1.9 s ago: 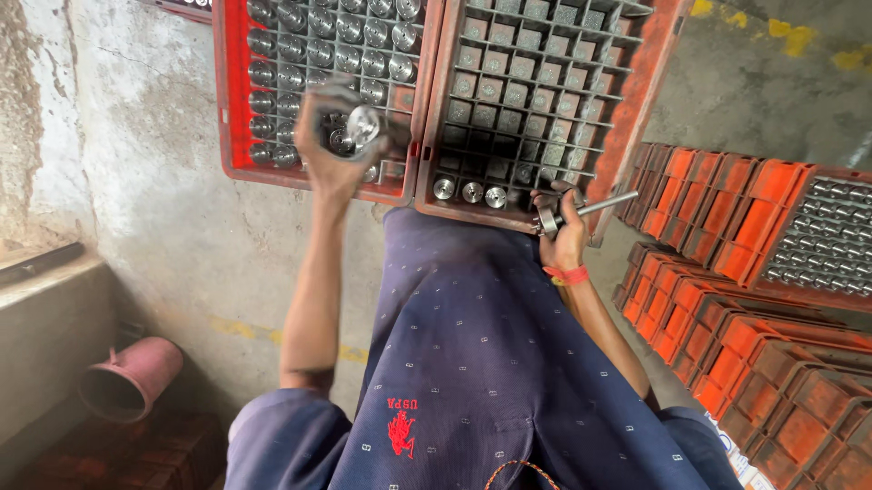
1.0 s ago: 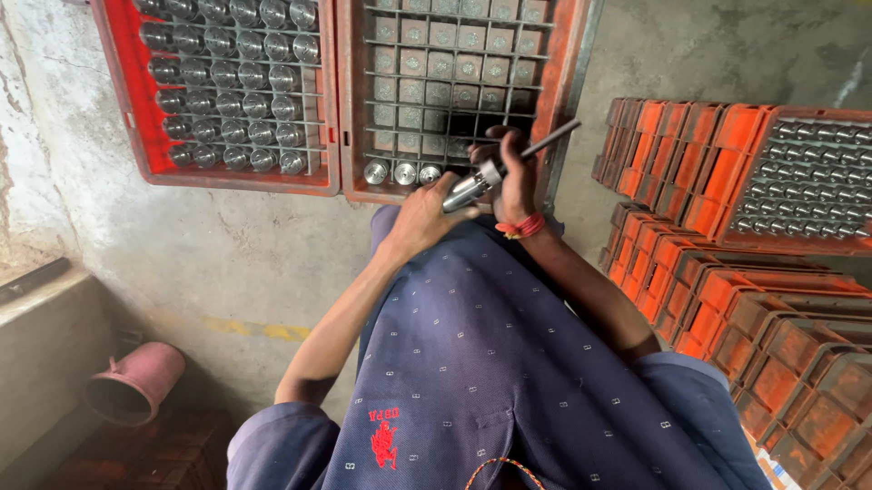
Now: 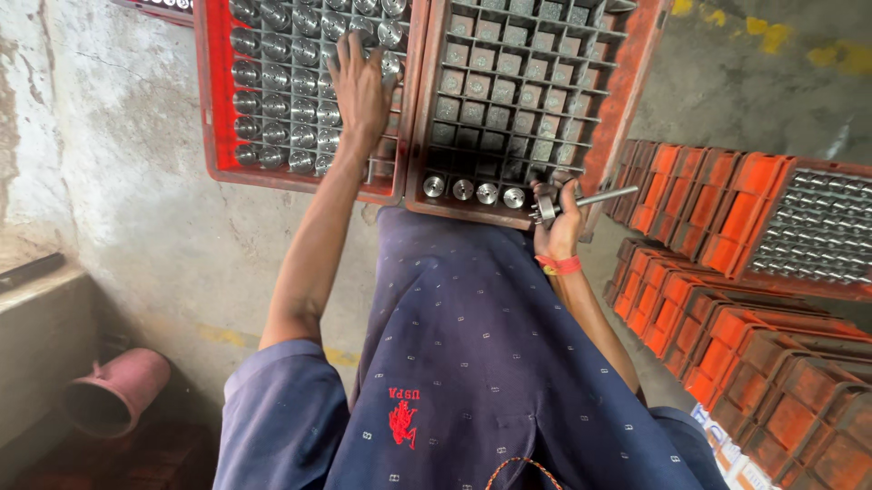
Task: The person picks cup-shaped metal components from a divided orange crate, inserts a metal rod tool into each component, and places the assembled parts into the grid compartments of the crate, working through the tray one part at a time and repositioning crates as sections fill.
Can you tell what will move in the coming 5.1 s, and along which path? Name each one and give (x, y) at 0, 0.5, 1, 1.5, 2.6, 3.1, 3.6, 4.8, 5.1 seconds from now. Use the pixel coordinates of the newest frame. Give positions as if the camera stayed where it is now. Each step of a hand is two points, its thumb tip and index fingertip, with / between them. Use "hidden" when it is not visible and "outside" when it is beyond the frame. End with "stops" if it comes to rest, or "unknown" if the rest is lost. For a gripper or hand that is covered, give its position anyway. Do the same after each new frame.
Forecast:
metal rod tool with round head: (582, 201) (585, 202) (574, 192) (625, 191) (581, 193) (566, 190) (637, 185) (591, 217) (562, 178)
cup-shaped metal component: (391, 65) (407, 125) (514, 215) (527, 204) hidden hidden (537, 200) stops
cup-shaped metal component: (391, 34) (391, 34) (391, 34) hidden (393, 108) (508, 212) (547, 211) hidden hidden
cup-shaped metal component: (394, 5) hidden hidden hidden hidden hidden hidden (351, 36) (460, 171)
left hand: (406, 67)/(384, 34) (439, 128)/(430, 113) (514, 222)/(509, 200) (506, 227)/(524, 205) (432, 119)/(415, 113) (516, 227)/(506, 204) (527, 232)/(543, 215) (381, 57)/(336, 13) (481, 177)/(471, 172)
right hand: (576, 181)/(558, 178) (574, 180)/(556, 178) (559, 169)/(539, 171) (614, 171)/(597, 168) (569, 175)/(558, 175) (552, 168)/(529, 172) (627, 165)/(608, 161) (583, 194)/(564, 191) (551, 159)/(528, 159)

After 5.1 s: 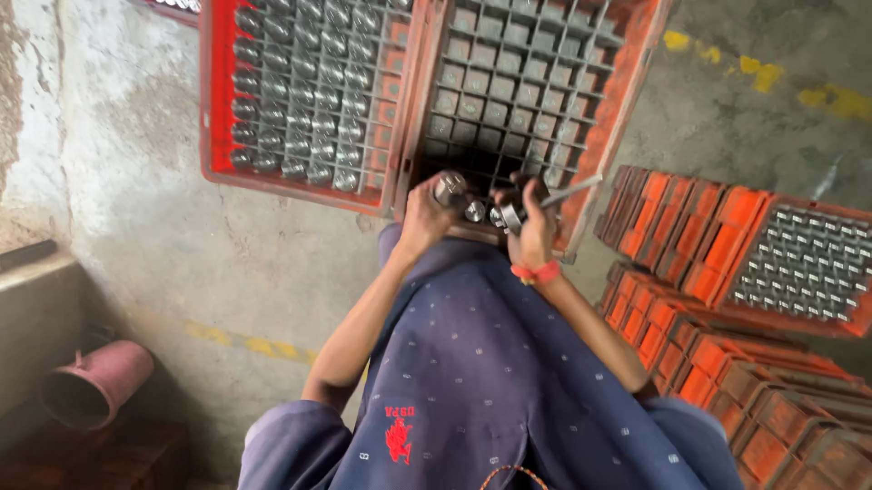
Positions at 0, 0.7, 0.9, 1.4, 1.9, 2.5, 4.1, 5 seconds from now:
metal rod tool with round head: (548, 201) (554, 200) (573, 208) (573, 232) (581, 247) (551, 199) (580, 257) (548, 214)
cup-shaped metal component: (448, 188) (458, 224) (427, 184) (429, 177) stops
cup-shaped metal component: hidden hidden hidden hidden outside (489, 227) (455, 183) (455, 183)
left hand: (469, 195)/(460, 189) (466, 238)/(447, 203) (426, 209)/(430, 177) (386, 45)/(386, 24) (394, 14)/outside (492, 241)/(486, 219) unknown
right hand: (537, 182)/(516, 180) (544, 179)/(526, 179) (565, 187)/(550, 185) (568, 211)/(552, 208) (578, 224)/(561, 218) (536, 180)/(516, 181) (579, 236)/(561, 230) (525, 199)/(508, 202)

